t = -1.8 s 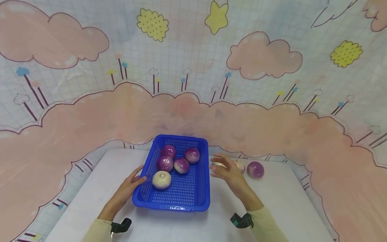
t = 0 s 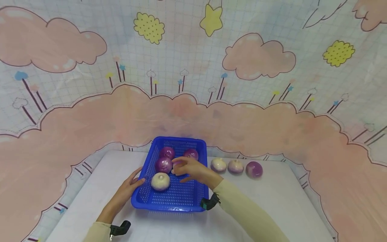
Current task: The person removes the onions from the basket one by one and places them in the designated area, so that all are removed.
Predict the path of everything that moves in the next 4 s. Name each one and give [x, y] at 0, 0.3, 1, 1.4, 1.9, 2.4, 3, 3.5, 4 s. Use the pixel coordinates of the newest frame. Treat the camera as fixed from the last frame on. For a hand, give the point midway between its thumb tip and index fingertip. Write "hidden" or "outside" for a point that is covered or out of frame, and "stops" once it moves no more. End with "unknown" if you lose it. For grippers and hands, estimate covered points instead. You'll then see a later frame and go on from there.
right hand: [169, 167] [164, 168] [160, 172] [158, 176] [156, 178] [155, 181] [154, 183] [155, 180] [162, 176]

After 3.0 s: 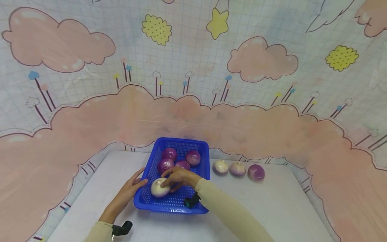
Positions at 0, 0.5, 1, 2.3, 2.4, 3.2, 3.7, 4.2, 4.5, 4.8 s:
white onion: [160, 188] [161, 185] [167, 182] [197, 175] [198, 176] [216, 178] [222, 179] stops
right hand: [157, 183] [158, 180] [165, 176] [195, 171] [197, 171] [216, 174] [223, 176] stops

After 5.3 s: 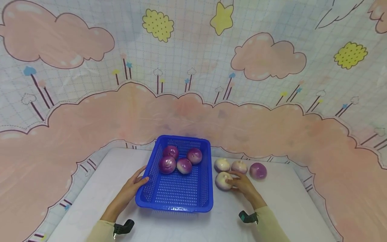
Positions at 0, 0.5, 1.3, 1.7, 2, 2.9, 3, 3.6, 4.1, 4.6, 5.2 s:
right hand: [223, 177] [231, 177] [229, 171] [224, 168] [218, 164] [198, 160] [196, 159] [183, 154] [179, 153] [177, 157] [178, 161]

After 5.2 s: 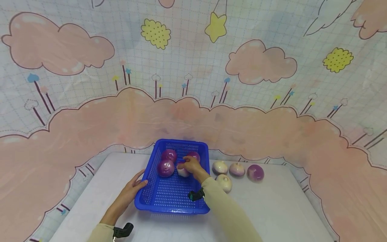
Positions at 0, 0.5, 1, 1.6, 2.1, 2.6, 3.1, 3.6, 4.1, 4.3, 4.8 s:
purple and white onion: [184, 169] [182, 172] [180, 169] [177, 166] [178, 166] [180, 167] [186, 169] [196, 169] [205, 170] [211, 172] [226, 177]
right hand: [176, 163] [175, 168] [174, 164] [173, 161] [173, 160] [176, 163] [184, 164] [193, 165] [204, 167] [208, 169] [224, 173]

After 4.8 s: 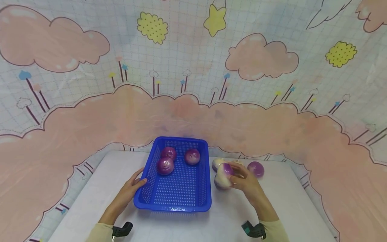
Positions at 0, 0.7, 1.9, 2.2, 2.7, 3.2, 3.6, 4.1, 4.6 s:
purple and white onion: [226, 175] [239, 177] [241, 182] stops
right hand: [224, 171] [236, 172] [237, 177] [237, 177] [240, 175] [240, 170] [230, 169] [214, 169] [198, 166]

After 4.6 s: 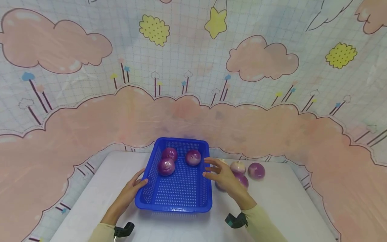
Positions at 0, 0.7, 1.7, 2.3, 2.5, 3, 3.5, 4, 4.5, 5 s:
purple onion: [166, 167] [166, 167] [166, 167] [166, 167] [166, 167] [166, 167] [166, 167] [167, 165] [165, 157] [170, 152]
right hand: [199, 166] [184, 156] [172, 154] [169, 157] [167, 159] [166, 162] [164, 164] [164, 161] [165, 153] [170, 148]

